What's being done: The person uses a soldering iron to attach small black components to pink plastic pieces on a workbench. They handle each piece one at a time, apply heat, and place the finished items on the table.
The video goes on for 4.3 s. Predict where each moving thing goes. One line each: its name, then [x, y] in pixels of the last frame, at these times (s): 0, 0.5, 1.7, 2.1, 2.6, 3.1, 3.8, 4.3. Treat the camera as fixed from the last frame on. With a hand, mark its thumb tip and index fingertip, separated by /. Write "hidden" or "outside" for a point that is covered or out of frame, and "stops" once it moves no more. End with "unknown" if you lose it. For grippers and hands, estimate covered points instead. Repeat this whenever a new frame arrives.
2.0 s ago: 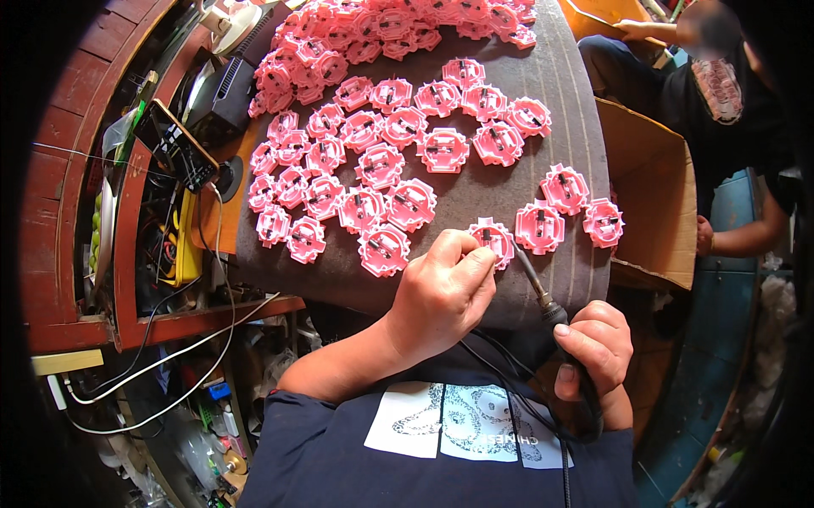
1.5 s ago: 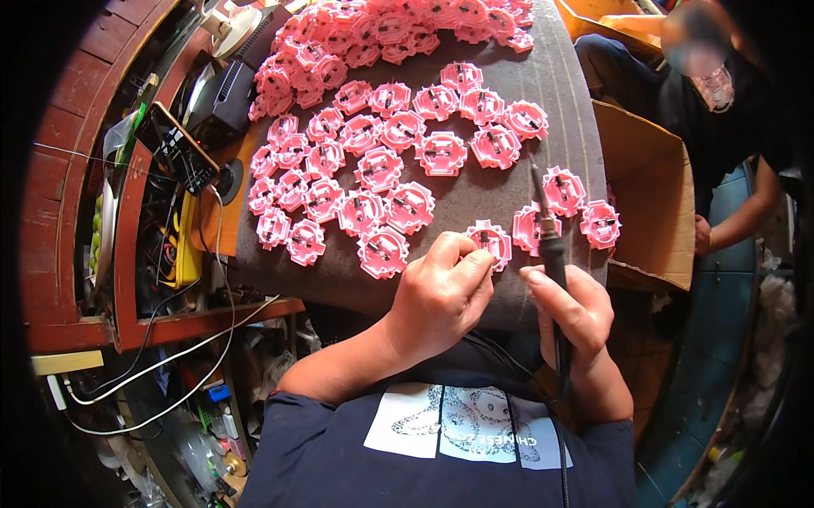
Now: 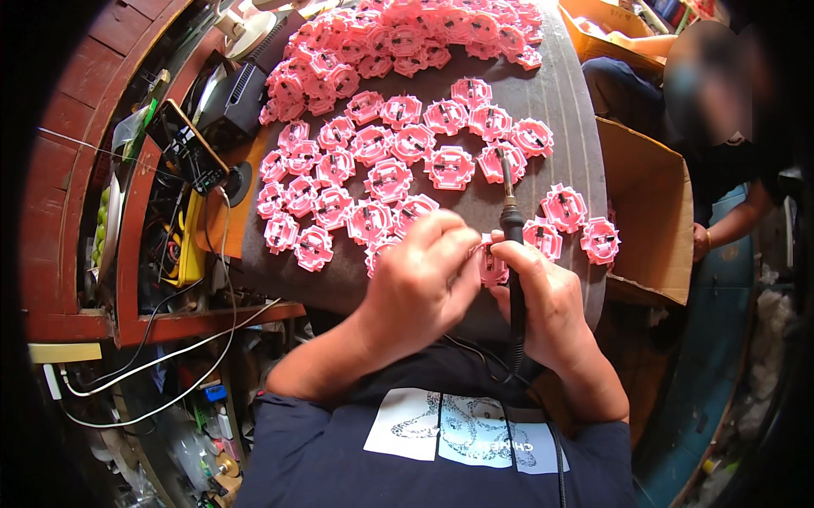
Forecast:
black soldering iron: [513, 224] [608, 185] [545, 237] [540, 237] [534, 253] [565, 307] [548, 335] [559, 335]
pink plastic piece: [491, 259] [577, 208] [597, 200] stops
pink plastic piece: [563, 208] [608, 160] hidden hidden hidden hidden hidden hidden
pink plastic piece: [502, 163] [504, 157] [506, 258] stops
left hand: [472, 261]/[474, 241] [493, 190]/[498, 178] [502, 292]/[513, 266] [502, 287]/[513, 270] [498, 284]/[506, 269] stops
right hand: [502, 286]/[494, 240] [576, 222]/[593, 189] [514, 283]/[529, 264] [517, 280]/[524, 263] [504, 305]/[510, 281] [551, 386]/[566, 315] [545, 368]/[542, 346] [552, 372]/[552, 345]

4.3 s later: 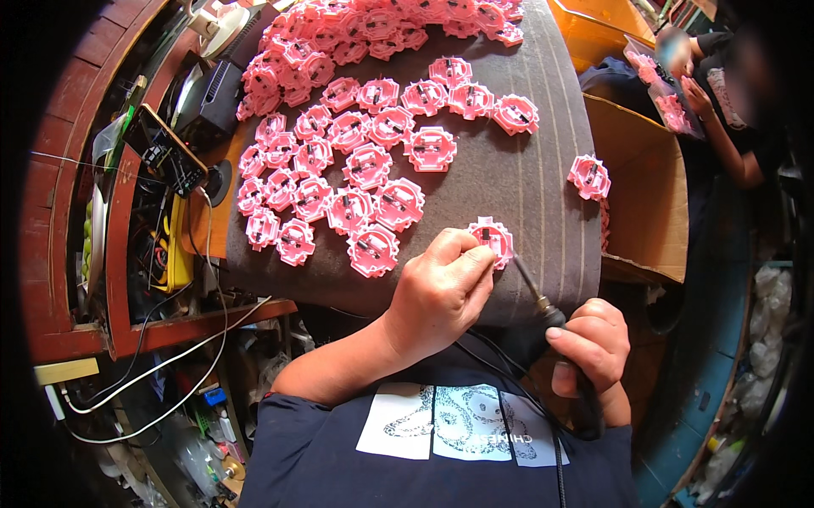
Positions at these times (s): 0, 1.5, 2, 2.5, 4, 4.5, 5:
black soldering iron: [555, 319] [516, 203] [601, 205] [532, 239] [515, 248] [533, 260] [543, 323]
pink plastic piece: [490, 241] [489, 239] [548, 212] stops
pink plastic piece: [373, 250] [373, 250] [379, 251] [480, 261] [475, 249] stops
left hand: [488, 268]/[494, 254] [485, 265]/[494, 249] [377, 287]/[375, 269] [466, 291]/[474, 273] [475, 279]/[482, 261] stops
right hand: [549, 358]/[548, 330] [496, 270]/[497, 223] [541, 253]/[569, 218] [495, 286]/[502, 269] [484, 303]/[486, 277] [495, 327]/[512, 283] [543, 370]/[536, 336]

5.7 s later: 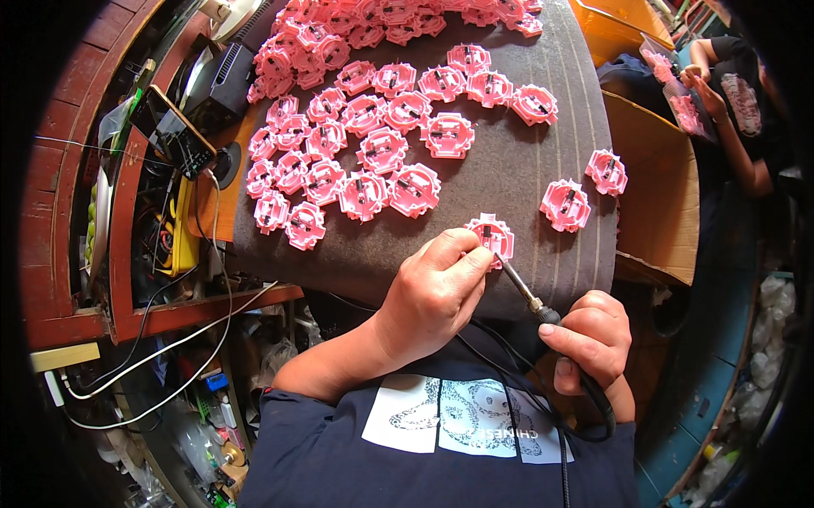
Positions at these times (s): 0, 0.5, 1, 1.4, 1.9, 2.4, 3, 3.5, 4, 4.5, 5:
black soldering iron: [548, 317] [547, 317] [553, 310] [555, 306] [551, 314] [537, 323] [573, 284] [559, 245] [531, 205] stops
right hand: [547, 355]/[540, 330] [549, 355]/[541, 329] [562, 346]/[556, 313] [566, 340]/[560, 308] [557, 343]/[549, 322] [536, 357]/[530, 334] [549, 319]/[564, 296] [522, 288]/[534, 264] [495, 275]/[501, 227] [494, 270]/[503, 224] [495, 271]/[507, 226]

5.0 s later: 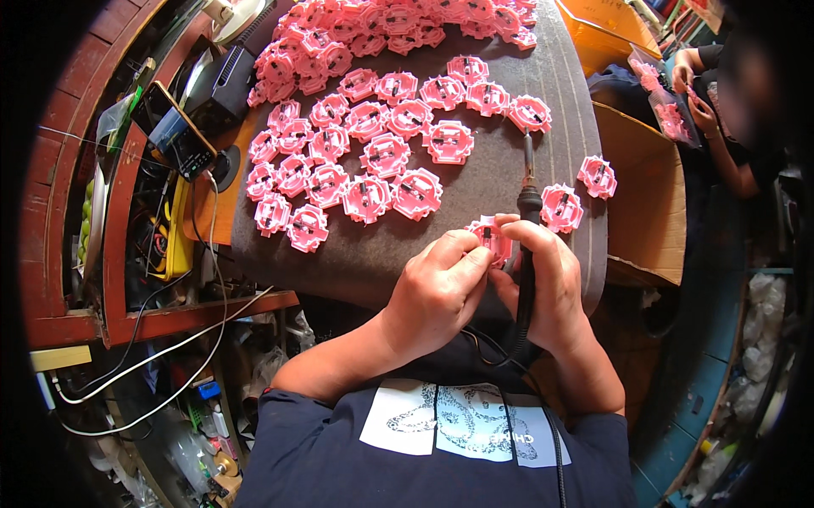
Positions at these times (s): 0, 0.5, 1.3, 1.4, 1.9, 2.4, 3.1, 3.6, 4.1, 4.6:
black soldering iron: [529, 203] [569, 192] [518, 215] [516, 212] [532, 210] [510, 237] [526, 313] [523, 316] [522, 315] [550, 268]
pink plastic piece: [490, 240] [521, 217] stops
pink plastic piece: [416, 193] [422, 198] [469, 237] stops
left hand: [481, 267]/[492, 248] [429, 235]/[433, 210] [469, 277]/[481, 246] [470, 275]/[482, 250] [470, 270]/[480, 252] [472, 267]/[474, 251] [469, 265]/[468, 258] [467, 262]/[468, 257] unknown
right hand: [493, 272]/[506, 228] [528, 244]/[538, 203] [490, 265]/[492, 241] [488, 265]/[493, 240] [495, 262]/[501, 232] [475, 292]/[477, 263] [521, 354]/[521, 328] [520, 349]/[519, 329] [519, 353]/[520, 328] [523, 307]/[539, 284]

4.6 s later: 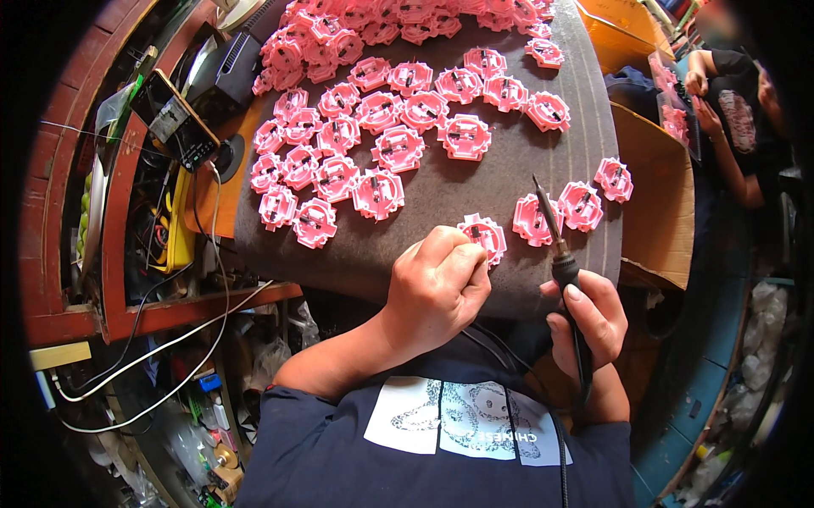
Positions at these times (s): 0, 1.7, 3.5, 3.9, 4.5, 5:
black soldering iron: [566, 272] [505, 198] [550, 191] [565, 192] [568, 245] [566, 301]
pink plastic piece: [464, 137] [464, 137] [515, 220] stops
left hand: [477, 262]/[482, 256] [477, 264]/[482, 247] [500, 255]/[519, 234] [510, 249]/[518, 234] stops
right hand: [536, 310]/[555, 288] [491, 268]/[487, 218] [527, 250]/[532, 215] [533, 248]/[542, 217] [543, 307]/[556, 255] [563, 335]/[563, 314]

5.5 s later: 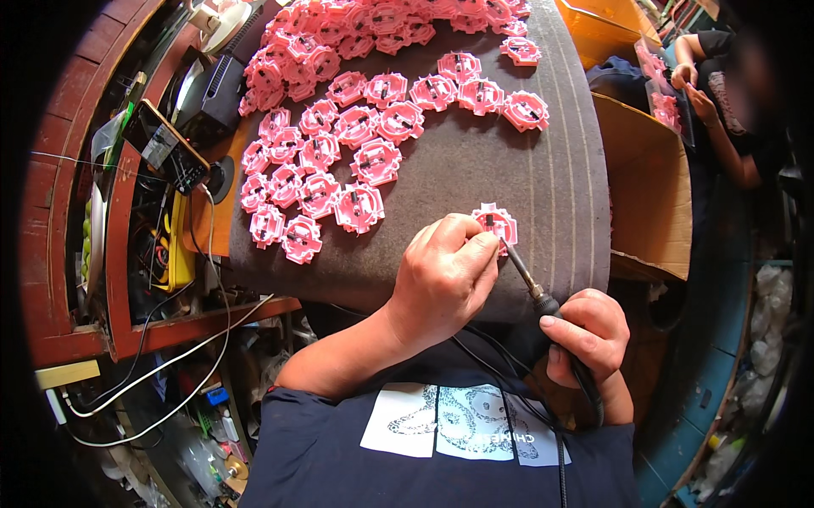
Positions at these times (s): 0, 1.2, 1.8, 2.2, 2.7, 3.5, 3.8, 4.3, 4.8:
black soldering iron: [547, 306] [555, 68] [607, 165] [587, 170] [576, 169] [573, 249] [593, 235] [583, 262] [585, 269]
pink plastic piece: hidden [493, 229] [494, 230] [493, 230] [493, 230] [531, 175] stops
pink plastic piece: [525, 112] [526, 110] [554, 204] [559, 200] [544, 221] [518, 255] stops
right hand: [548, 335]/[542, 320] [526, 129]/[532, 84] [543, 230]/[567, 197] [557, 228]/[550, 199] [545, 230]/[545, 197] [520, 289]/[531, 275] [535, 278]/[551, 264] [526, 291]/[538, 285] [529, 312]/[546, 292]

